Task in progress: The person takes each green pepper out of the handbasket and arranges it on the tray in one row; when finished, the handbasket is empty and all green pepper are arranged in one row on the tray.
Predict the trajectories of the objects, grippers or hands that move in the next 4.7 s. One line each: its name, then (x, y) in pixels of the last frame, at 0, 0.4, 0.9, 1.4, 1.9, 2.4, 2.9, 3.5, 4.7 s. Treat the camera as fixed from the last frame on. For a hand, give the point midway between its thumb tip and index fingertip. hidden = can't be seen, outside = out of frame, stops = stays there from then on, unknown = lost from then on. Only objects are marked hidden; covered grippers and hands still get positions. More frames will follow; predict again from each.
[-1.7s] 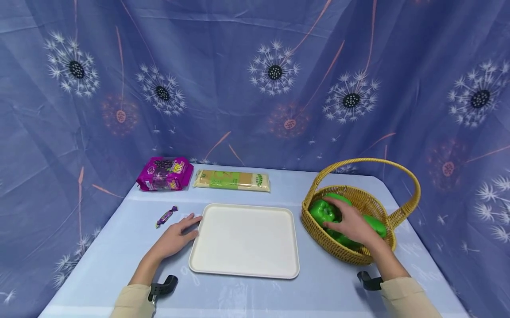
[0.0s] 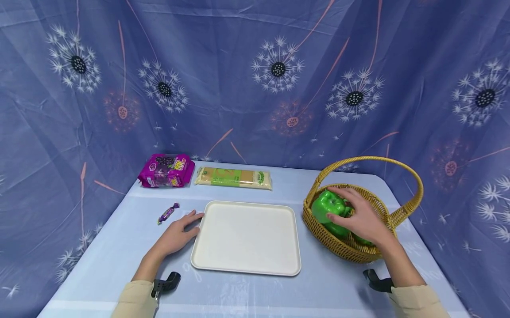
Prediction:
green bell pepper: (328, 207) (318, 210) (291, 209) (270, 204) (251, 204) (236, 203) (221, 202) (214, 202) (216, 199)
right hand: (330, 203) (320, 207) (292, 207) (268, 202) (247, 201) (233, 202) (218, 199) (211, 200) (225, 191)

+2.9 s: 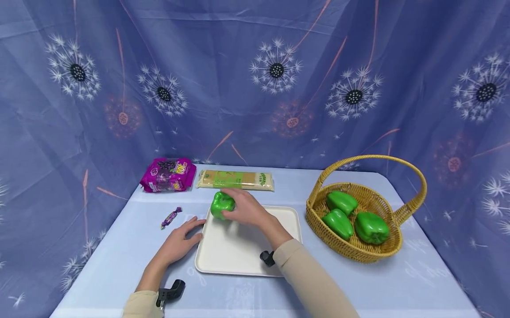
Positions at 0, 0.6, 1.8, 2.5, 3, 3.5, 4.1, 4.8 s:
right hand: (220, 202) (213, 203) (226, 193) (261, 196) (288, 193) (320, 188) (342, 184) (358, 189)

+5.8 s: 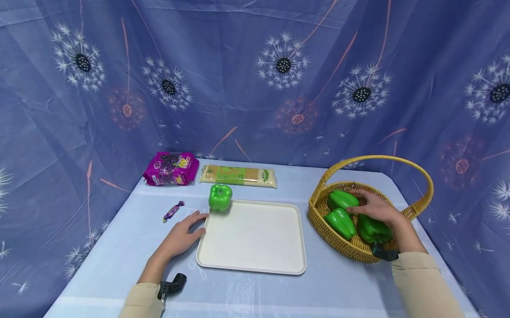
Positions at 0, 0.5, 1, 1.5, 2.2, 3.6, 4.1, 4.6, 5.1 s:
green bell pepper: (343, 201) (343, 200) (341, 200) (338, 199) (338, 198) (347, 193) (348, 196) (333, 204) (301, 208)
right hand: (350, 201) (351, 202) (350, 189) (342, 198) (342, 195) (349, 189) (351, 191) (337, 200) (304, 204)

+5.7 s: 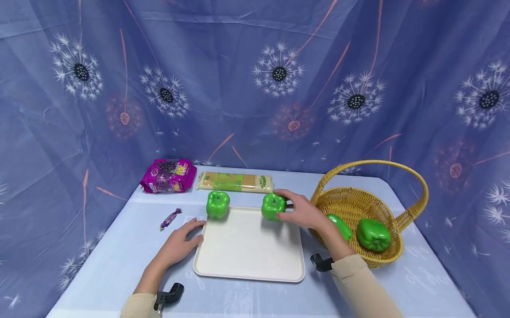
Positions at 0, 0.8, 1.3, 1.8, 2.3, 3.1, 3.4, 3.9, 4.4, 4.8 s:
green bell pepper: (273, 207) (252, 206) (243, 205) stops
right hand: (274, 205) (254, 205) (245, 202) (242, 203) (253, 201) (298, 208) (318, 209) (331, 201) (336, 214) (347, 201)

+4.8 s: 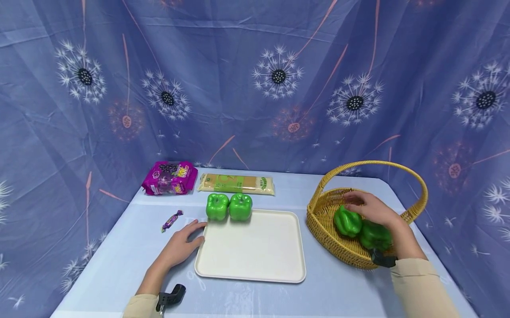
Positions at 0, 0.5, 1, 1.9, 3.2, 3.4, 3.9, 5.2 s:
green bell pepper: (347, 222) (346, 223) (347, 220) (347, 210) (348, 208) (348, 208) (345, 209) (341, 208)

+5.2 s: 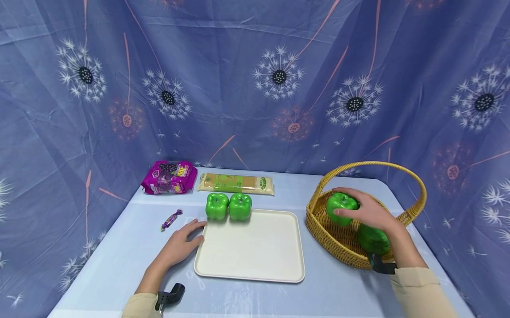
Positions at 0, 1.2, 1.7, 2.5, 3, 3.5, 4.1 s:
green bell pepper: (341, 208) (325, 219) (301, 214) (272, 208) (264, 207) stops
right hand: (337, 202) (319, 215) (296, 211) (271, 205) (263, 206) (261, 204) (269, 200)

